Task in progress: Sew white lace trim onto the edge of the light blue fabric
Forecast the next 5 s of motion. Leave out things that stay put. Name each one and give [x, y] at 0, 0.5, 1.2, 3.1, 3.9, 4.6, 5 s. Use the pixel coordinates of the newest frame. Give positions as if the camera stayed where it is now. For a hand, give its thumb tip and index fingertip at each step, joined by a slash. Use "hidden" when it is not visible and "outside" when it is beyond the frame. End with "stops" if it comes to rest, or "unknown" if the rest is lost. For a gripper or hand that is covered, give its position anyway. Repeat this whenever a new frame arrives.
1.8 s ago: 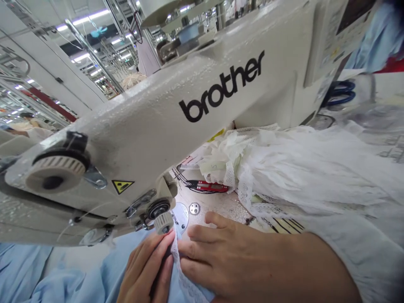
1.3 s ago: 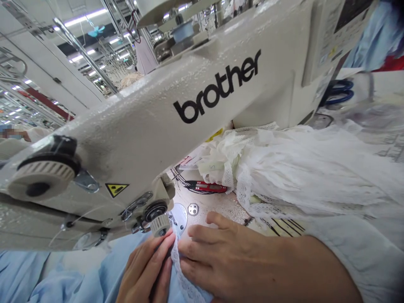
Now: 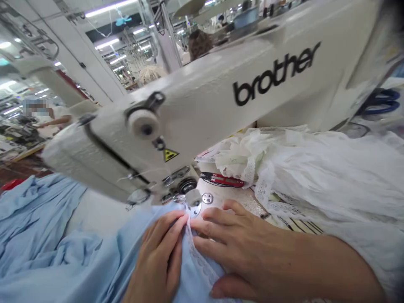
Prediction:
light blue fabric: [123, 257] [108, 285] [134, 238] [140, 226] [136, 230] [132, 235] [129, 236]
white lace trim strip: [202, 263] [206, 282] [199, 258] [197, 250] [196, 251] [195, 257] [196, 252]
left hand: [177, 237]/[188, 217] [176, 238]/[188, 221] [176, 237]/[185, 217] [177, 226]/[185, 210] [178, 229]/[184, 211] [178, 233]/[187, 217] [177, 229]/[182, 214]
right hand: [212, 302]/[203, 252] [208, 296]/[193, 253] [216, 293]/[207, 247] [213, 275]/[201, 234] [211, 259]/[202, 237] [210, 272]/[206, 246] [209, 279]/[198, 236]

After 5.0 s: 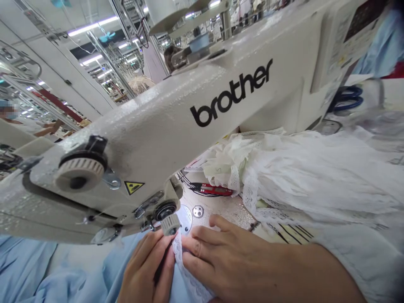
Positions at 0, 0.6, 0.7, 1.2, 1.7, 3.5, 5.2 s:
light blue fabric: [110, 274] [115, 267] [114, 267] [118, 267] [117, 266] stops
white lace trim strip: [187, 278] [182, 278] [180, 275] [183, 277] [184, 278] [178, 276] [178, 274]
left hand: [168, 252]/[173, 234] [163, 258]/[171, 241] [163, 257]/[170, 241] [165, 257]/[175, 240] [166, 257]/[178, 240] [161, 257]/[171, 240] unknown
right hand: outside/[188, 260] outside/[194, 271] outside/[188, 265] outside/[193, 262] outside/[196, 265] [204, 289]/[196, 270] [191, 290]/[191, 263]

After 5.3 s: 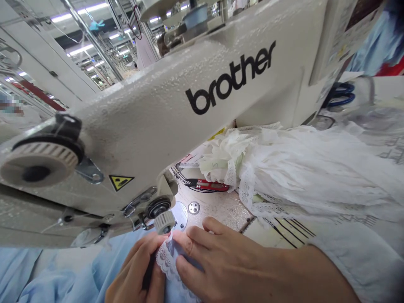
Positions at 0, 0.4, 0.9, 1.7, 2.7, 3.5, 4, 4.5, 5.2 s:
white lace trim strip: [172, 274] [172, 273] [170, 273] [172, 272] [172, 271] [167, 268] [166, 266] [165, 264] [178, 273]
right hand: [185, 301]/[182, 259] outside/[186, 262] [183, 296]/[183, 260] [175, 296]/[188, 262] [183, 295]/[184, 254] [189, 274]/[189, 264] [185, 276]/[186, 260] [183, 269]/[186, 261] [183, 302]/[195, 261]

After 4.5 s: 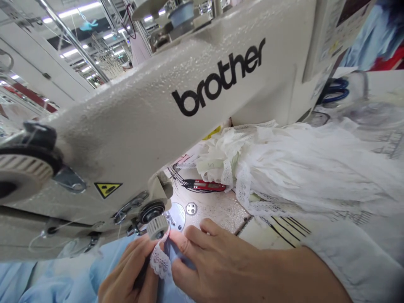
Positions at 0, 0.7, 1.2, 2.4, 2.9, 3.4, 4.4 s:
light blue fabric: [99, 272] [101, 280] [95, 285] [93, 286] [100, 279] [99, 277] [90, 289]
white lace trim strip: [163, 268] [176, 275] [177, 277] [175, 277] [180, 274] stops
right hand: [180, 272]/[184, 263] outside/[192, 263] [182, 297]/[190, 262] [184, 276]/[190, 253] [184, 295]/[186, 251] outside/[185, 250] [181, 300]/[184, 251]

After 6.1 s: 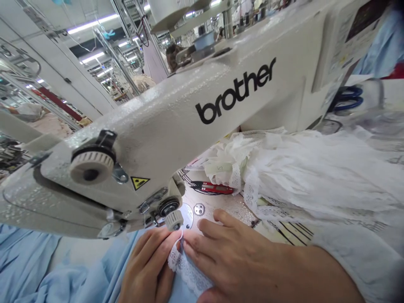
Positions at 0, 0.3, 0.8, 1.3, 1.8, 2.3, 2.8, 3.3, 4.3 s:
light blue fabric: [112, 269] [111, 268] [107, 271] [113, 269] [115, 268] [110, 274] outside outside [130, 292]
white lace trim strip: [190, 274] [189, 271] [185, 274] [189, 278] [190, 278] [192, 278] outside outside [189, 302]
left hand: [170, 252]/[178, 235] [169, 247]/[177, 232] [168, 250]/[175, 235] [167, 260]/[178, 237] [162, 257]/[177, 233] [171, 252]/[179, 239] [178, 257]/[180, 244] [170, 259]/[178, 246] [103, 193]/[107, 192]
right hand: outside/[194, 251] outside/[187, 245] outside/[187, 249] outside/[192, 264] outside/[187, 257] [193, 299]/[195, 262] [188, 283]/[194, 274] [187, 282]/[189, 282] [187, 273]/[190, 277]

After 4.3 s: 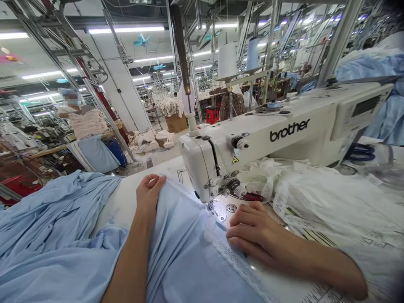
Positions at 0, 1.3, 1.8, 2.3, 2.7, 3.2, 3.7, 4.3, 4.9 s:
light blue fabric: [180, 248] [173, 245] [195, 252] [186, 263] [168, 266] [173, 264] [177, 262] [182, 256] [183, 254]
white lace trim strip: [234, 261] [233, 260] [246, 276] [238, 268] [229, 256] [232, 258] [233, 260] [237, 259] [235, 265]
left hand: [160, 174]/[160, 175] [170, 200]/[166, 198] unknown
right hand: [233, 239]/[232, 246] [233, 238]/[237, 246] [235, 239]/[239, 245] [235, 241]/[238, 249] [233, 242]/[239, 254] [235, 241]/[241, 254] [238, 244]/[246, 257] [237, 243]/[246, 256] [241, 248]/[255, 259]

